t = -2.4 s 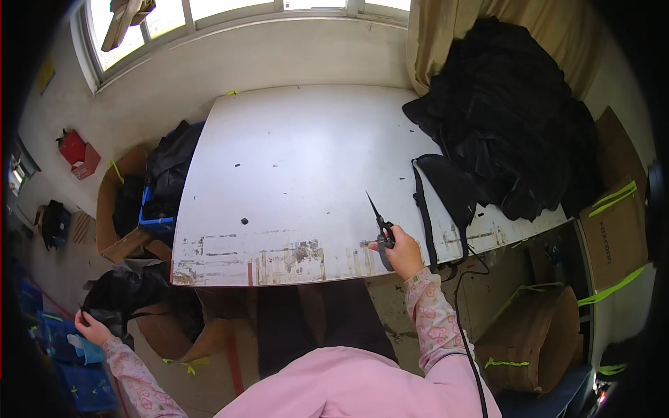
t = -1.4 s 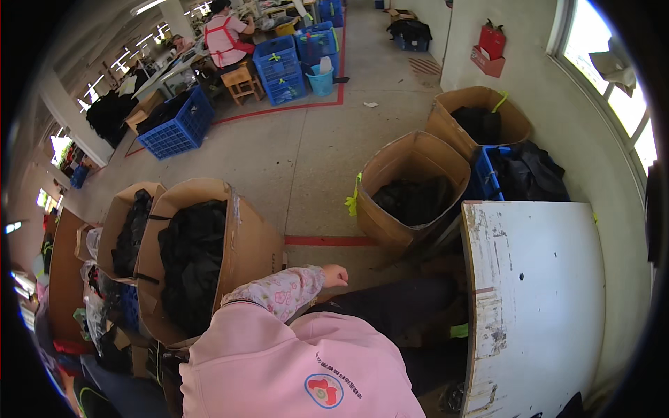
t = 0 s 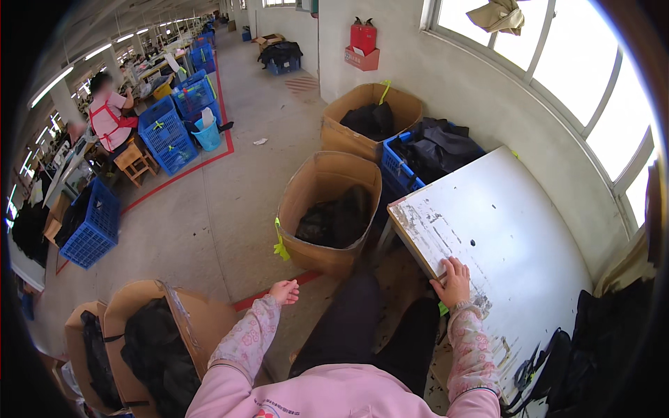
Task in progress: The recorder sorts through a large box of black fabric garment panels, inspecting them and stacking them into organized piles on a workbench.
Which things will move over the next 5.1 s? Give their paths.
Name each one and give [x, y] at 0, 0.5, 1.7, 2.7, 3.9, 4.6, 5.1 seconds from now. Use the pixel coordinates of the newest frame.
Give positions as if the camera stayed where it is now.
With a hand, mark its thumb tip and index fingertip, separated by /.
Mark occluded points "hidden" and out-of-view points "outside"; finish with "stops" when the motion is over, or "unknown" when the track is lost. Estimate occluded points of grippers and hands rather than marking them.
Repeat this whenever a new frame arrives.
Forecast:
open cardboard box with yellow-green bow: [328, 212] [330, 206] [314, 219] stops
large taped cardboard box of panels: [371, 120] [371, 120] [371, 120] [378, 115] [398, 51] [504, 90] [508, 142]
left hand: [295, 282]/[298, 288] [325, 270]/[323, 259] [335, 212]/[333, 210] [356, 157]/[356, 153] outside [610, 180]/[614, 165] [480, 299]/[481, 296]
right hand: [435, 283]/[446, 262] [431, 288]/[444, 268] [431, 291]/[444, 271] [452, 199]/[455, 193] [370, 151]/[387, 141] [429, 172]/[424, 157] [533, 264]/[514, 263]

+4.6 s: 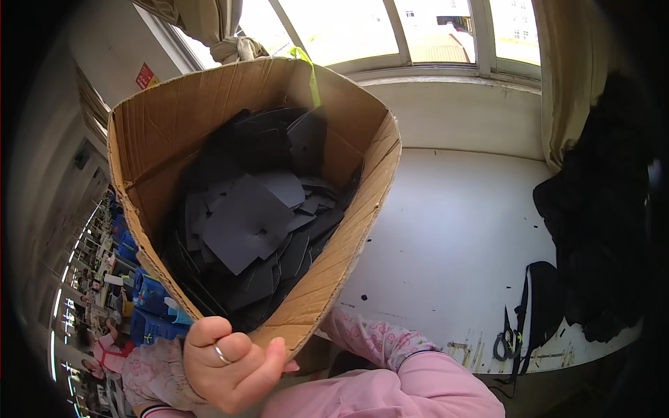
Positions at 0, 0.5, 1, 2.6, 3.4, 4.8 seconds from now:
large taped cardboard box of panels: [251, 199] [312, 211] [309, 241] [335, 272] stops
stack of black notched panels: hidden hidden hidden [447, 312] [420, 242] [473, 293]
left hand: [287, 359]/[274, 348] [379, 356]/[377, 355] [368, 384]/[367, 379] outside [401, 266]/[392, 256] [435, 300]/[446, 295]
right hand: [269, 315]/[266, 293] [424, 277]/[416, 275] [382, 315]/[383, 310] [530, 304]/[538, 287] [476, 227]/[498, 214] [484, 305]/[485, 289]

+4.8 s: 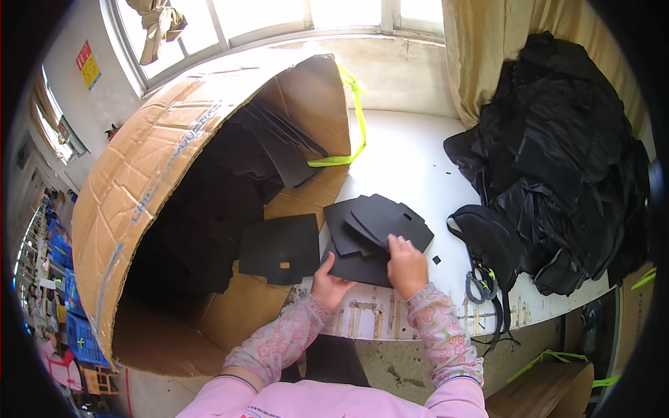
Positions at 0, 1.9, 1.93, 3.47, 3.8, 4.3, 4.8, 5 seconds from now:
stack of black notched panels: [376, 238] [372, 258] [377, 258] [372, 249] [373, 256] [359, 241] [380, 263] [383, 260]
single black notched panel: [279, 248] [279, 248] [279, 248] [279, 248] [279, 248] [279, 248] [280, 248] [281, 232]
left hand: [331, 252]/[348, 250] [388, 305]/[389, 274] [390, 307]/[390, 276] [358, 255]/[353, 241] [361, 269]/[359, 251] [355, 282]/[361, 274] [262, 264]/[261, 270] [263, 265]/[269, 271]
right hand: [396, 258]/[393, 237] [412, 275]/[419, 266] [413, 275]/[419, 266] [413, 256]/[418, 239] [413, 254]/[412, 230] [388, 267]/[395, 251] [352, 255]/[356, 239] [314, 267]/[330, 237]

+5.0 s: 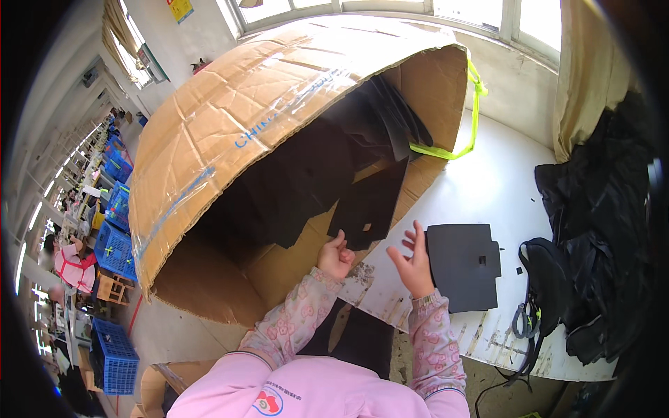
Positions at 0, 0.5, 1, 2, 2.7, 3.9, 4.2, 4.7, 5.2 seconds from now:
single black notched panel: [370, 204] [357, 192] [361, 175] hidden hidden hidden hidden hidden hidden
stack of black notched panels: [291, 204] [291, 204] [323, 197] [363, 245] [391, 243] [400, 233] [401, 232] [403, 231] [401, 237]
left hand: [338, 231]/[342, 239] [281, 218]/[266, 215] [320, 190]/[293, 186] [327, 258]/[338, 251] [364, 273]/[336, 222] [372, 271]/[343, 223] [376, 264]/[342, 219] [379, 268]/[351, 225] [374, 269]/[353, 230]
right hand: [392, 249]/[416, 225] [348, 244]/[358, 209] [374, 210]/[381, 181] [385, 230]/[396, 206] [418, 265]/[439, 224] [435, 238]/[446, 212] [437, 227]/[464, 188] [466, 199]/[463, 205] [471, 205]/[442, 200]

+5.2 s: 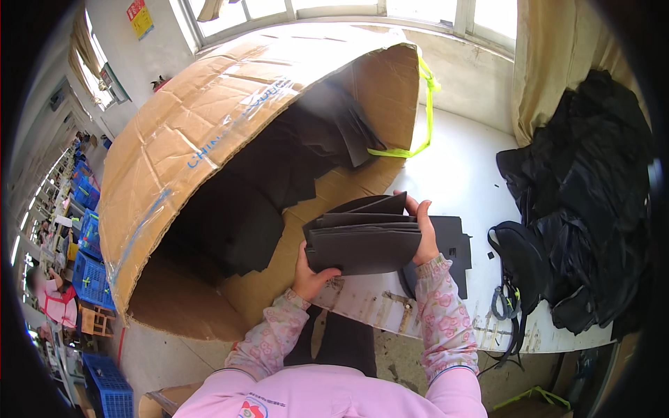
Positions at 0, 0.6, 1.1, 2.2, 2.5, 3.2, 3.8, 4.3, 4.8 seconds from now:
stack of black notched panels: [362, 237] [341, 219] [376, 239] [375, 266] [382, 266] [367, 266] [377, 250] [431, 254] [416, 248]
left hand: [341, 272]/[315, 236] [299, 239]/[315, 230] [329, 257]/[364, 248] [344, 262]/[360, 262] [329, 263]/[349, 262] [321, 257]/[347, 257] [334, 246]/[353, 245] [301, 260]/[295, 255] [255, 265]/[236, 265]
right hand: [430, 197]/[400, 196] [386, 278]/[386, 235] [405, 287]/[391, 265] [430, 273]/[425, 263] [449, 264]/[437, 266] [420, 275]/[408, 270] [429, 266]/[437, 243] [458, 267]/[468, 245] [285, 222]/[299, 194]

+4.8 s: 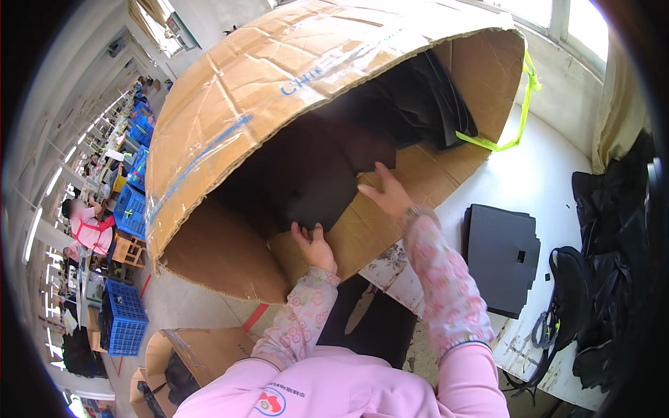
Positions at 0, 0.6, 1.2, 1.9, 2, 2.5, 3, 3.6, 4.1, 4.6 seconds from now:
thick stack of black notched panels: [311, 188] [312, 201] [312, 199] [319, 206] [326, 208] [403, 251] [418, 260] [412, 251] [406, 270] [454, 256]
left hand: [317, 225]/[296, 221] [303, 231]/[288, 226] [310, 252]/[301, 245] [323, 257]/[315, 248] [327, 257]/[318, 247] [378, 262]/[341, 200] [396, 264]/[389, 227] [386, 266]/[375, 228] [379, 281]/[371, 249] [402, 253]/[404, 223]
right hand: [361, 188]/[380, 162] [324, 197]/[338, 174] [335, 180]/[328, 160] [332, 205]/[318, 168] [348, 214]/[334, 178] [451, 263]/[438, 219] [462, 242]/[464, 229] [475, 257]/[496, 212] [429, 286]/[428, 236] [514, 301]/[548, 265]

